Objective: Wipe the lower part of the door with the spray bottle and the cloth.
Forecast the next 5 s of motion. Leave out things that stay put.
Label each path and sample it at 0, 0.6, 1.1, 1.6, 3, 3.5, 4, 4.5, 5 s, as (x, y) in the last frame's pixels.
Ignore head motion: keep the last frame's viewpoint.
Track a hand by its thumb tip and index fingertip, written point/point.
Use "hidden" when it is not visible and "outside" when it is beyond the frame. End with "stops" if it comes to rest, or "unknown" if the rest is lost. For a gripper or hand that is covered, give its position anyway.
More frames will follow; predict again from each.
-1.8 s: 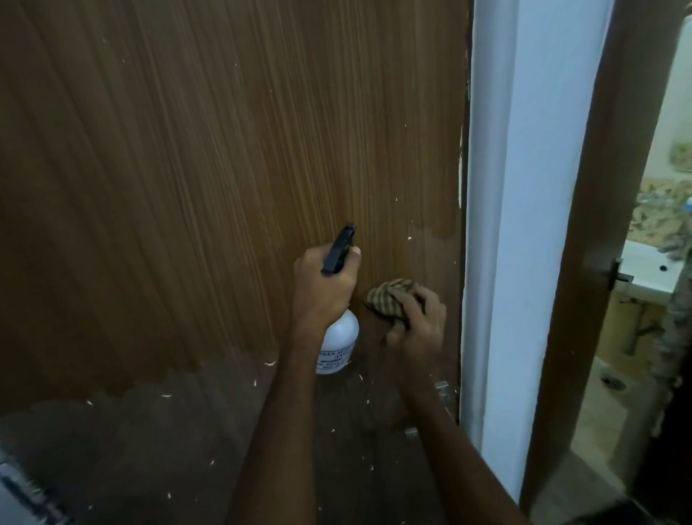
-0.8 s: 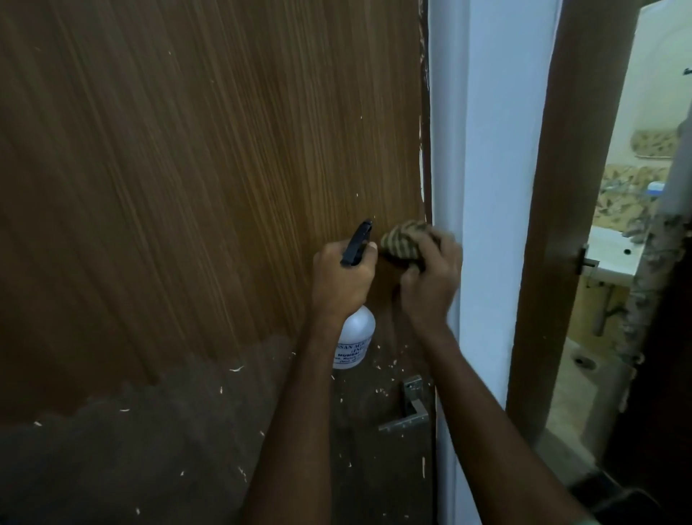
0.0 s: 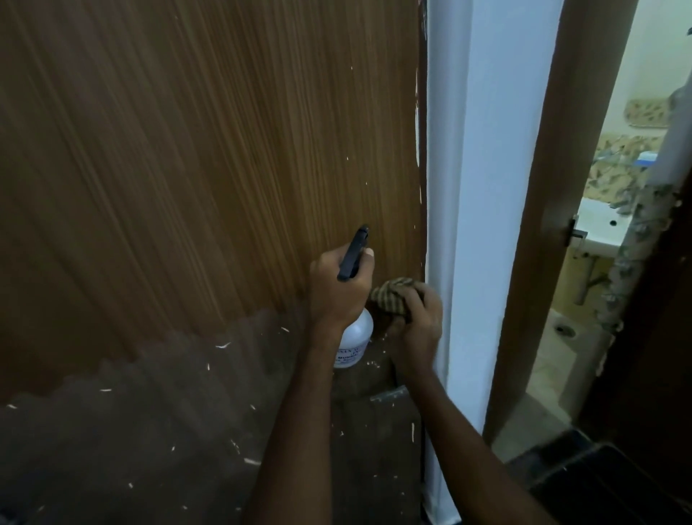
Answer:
white spray bottle with black trigger: (355, 320) (356, 363) (347, 395) (320, 389) (244, 432) (205, 443) (152, 452) (109, 480) (74, 497)
yellow and brown checked cloth: (393, 297) (402, 272) (389, 265) (340, 293) (262, 320) (244, 362) (210, 390) (178, 399) (143, 399)
left hand: (364, 249)/(358, 276) (366, 297)/(357, 324) (355, 338)/(349, 361) (318, 332)/(315, 358) (240, 359)/(240, 384) (203, 369)/(209, 391) (153, 380)/(158, 403) (116, 398)/(121, 425) (85, 416)/(86, 443)
right hand: (406, 318)/(397, 291) (413, 300)/(411, 267) (388, 283)/(398, 257) (350, 310)/(346, 287) (274, 332)/(266, 312) (228, 385)/(234, 361) (205, 406)/(205, 380) (172, 414)/(177, 393) (147, 410)/(148, 390)

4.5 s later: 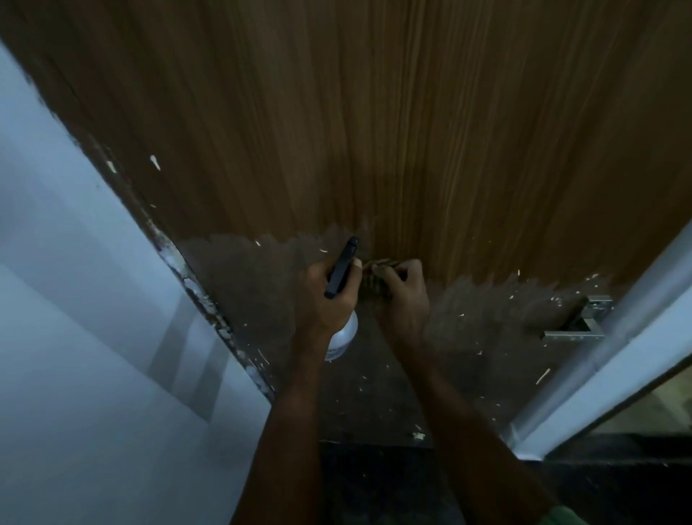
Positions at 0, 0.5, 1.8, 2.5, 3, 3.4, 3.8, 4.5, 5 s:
white spray bottle with black trigger: (343, 323) (314, 325) (238, 336) (218, 343) (206, 338) (194, 340) (189, 338) (221, 378) (241, 400)
yellow and brown checked cloth: (378, 276) (351, 267) (271, 275) (228, 252) (214, 262) (192, 260) (175, 249) (210, 274) (217, 288)
left hand: (354, 259)/(348, 283) (323, 266)/(321, 288) (245, 283)/(242, 298) (223, 286)/(223, 298) (200, 283)/(209, 294) (179, 286)/(190, 301) (166, 287)/(178, 303) (209, 325)/(212, 340) (242, 353)/(238, 369)
right hand: (371, 287)/(378, 270) (353, 277)/(356, 261) (271, 286)/(273, 270) (236, 265)/(233, 246) (214, 277)/(213, 259) (200, 271)/(199, 250) (184, 266)/(179, 244) (225, 286)/(219, 267) (231, 301)/(222, 282)

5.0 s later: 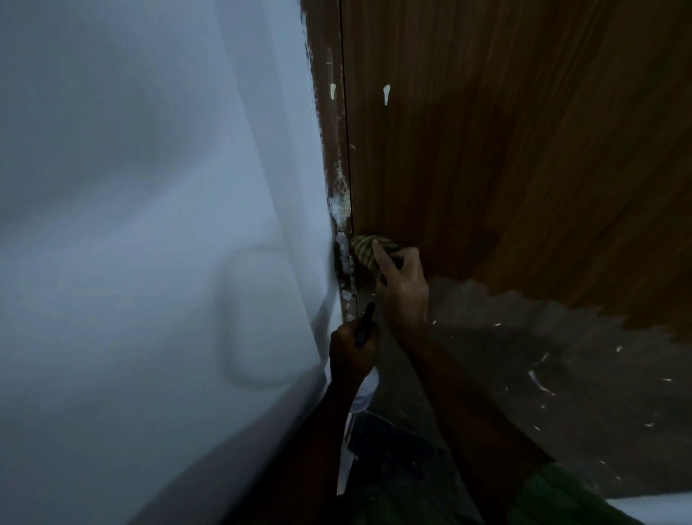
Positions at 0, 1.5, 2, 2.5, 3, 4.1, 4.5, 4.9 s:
white spray bottle with black trigger: (367, 373) (391, 342) (412, 348) (438, 354) (479, 367) (575, 378) (607, 391) (633, 402)
yellow and brown checked cloth: (372, 251) (415, 308) (440, 311) (491, 284) (539, 293) (590, 353) (610, 366) (639, 368)
left hand: (372, 324)/(371, 342) (394, 291)/(394, 302) (418, 292)/(418, 308) (448, 301)/(447, 318) (494, 314)/(496, 329) (591, 318)/(594, 338) (625, 329)/(617, 354) (659, 343)/(640, 364)
right hand: (382, 269)/(381, 247) (408, 321)/(409, 304) (442, 324)/(445, 309) (500, 302)/(503, 281) (545, 313)/(550, 293) (586, 372)/(607, 350) (602, 376)/(622, 363) (631, 384)/(658, 366)

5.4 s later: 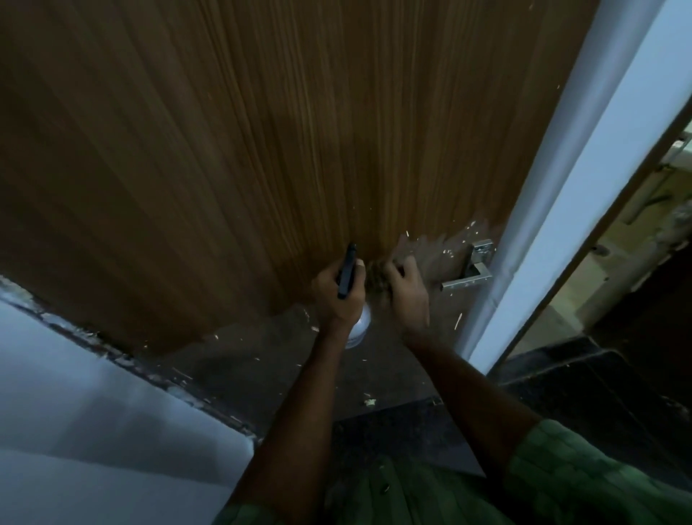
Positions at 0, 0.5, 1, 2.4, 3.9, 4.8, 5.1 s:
white spray bottle with black trigger: (359, 313) (378, 307) (402, 305) (428, 301) (432, 334) (441, 316) (455, 315)
yellow and brown checked cloth: (378, 275) (406, 239) (435, 229) (502, 239) (474, 280) (486, 265) (494, 266)
left hand: (356, 262)/(359, 279) (375, 256)/(379, 270) (400, 253)/(402, 271) (477, 272)/(466, 277) (462, 299)/(459, 305) (471, 278)/(464, 294) (483, 278)/(478, 293)
right hand: (379, 285)/(382, 265) (412, 252)/(417, 234) (445, 249)/(446, 231) (512, 250)/(511, 234) (462, 300)/(467, 280) (496, 286)/(498, 266) (497, 276)/(496, 262)

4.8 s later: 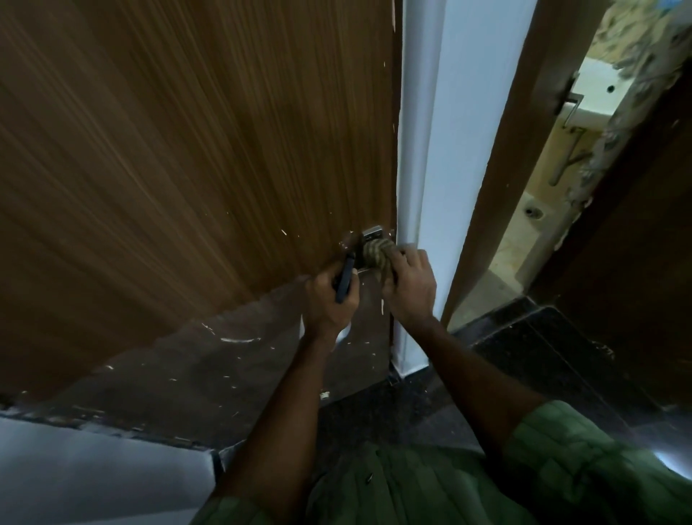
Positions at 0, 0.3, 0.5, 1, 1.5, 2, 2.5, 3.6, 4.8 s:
white spray bottle with black trigger: (328, 313) (344, 309) (347, 302) (346, 298) (320, 315) (310, 321) (319, 328) (328, 324) (296, 331)
yellow and brown checked cloth: (377, 252) (388, 252) (390, 244) (392, 236) (361, 217) (343, 235) (383, 251) (395, 264) (345, 286)
left hand: (353, 270)/(349, 287) (368, 267)/(365, 283) (371, 263)/(365, 279) (370, 262)/(365, 276) (358, 282)/(355, 287) (335, 284)/(333, 294) (346, 289)/(343, 307) (348, 285)/(345, 299) (319, 301)/(317, 306)
right hand: (389, 272)/(389, 251) (391, 261)/(389, 247) (393, 254)/(392, 241) (399, 246)/(398, 234) (371, 230)/(372, 214) (356, 236)/(351, 229) (394, 261)/(389, 246) (391, 266)/(387, 262) (348, 297)/(346, 285)

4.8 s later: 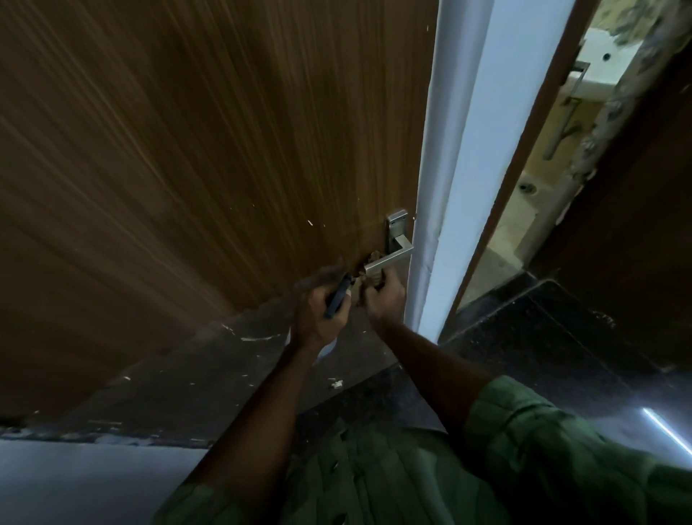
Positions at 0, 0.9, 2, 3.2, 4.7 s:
white spray bottle with black trigger: (324, 327) (366, 317) (351, 336) (343, 349) (301, 347)
yellow and brown checked cloth: (369, 276) (417, 227) (372, 246) (361, 281) (335, 297)
left hand: (347, 294)/(344, 299) (381, 274)/(379, 289) (362, 296)/(361, 313) (346, 306)/(347, 326) (313, 310)/(314, 320)
right hand: (373, 287)/(370, 275) (421, 242)/(417, 232) (383, 261)/(380, 240) (374, 283)/(371, 268) (327, 314)/(315, 307)

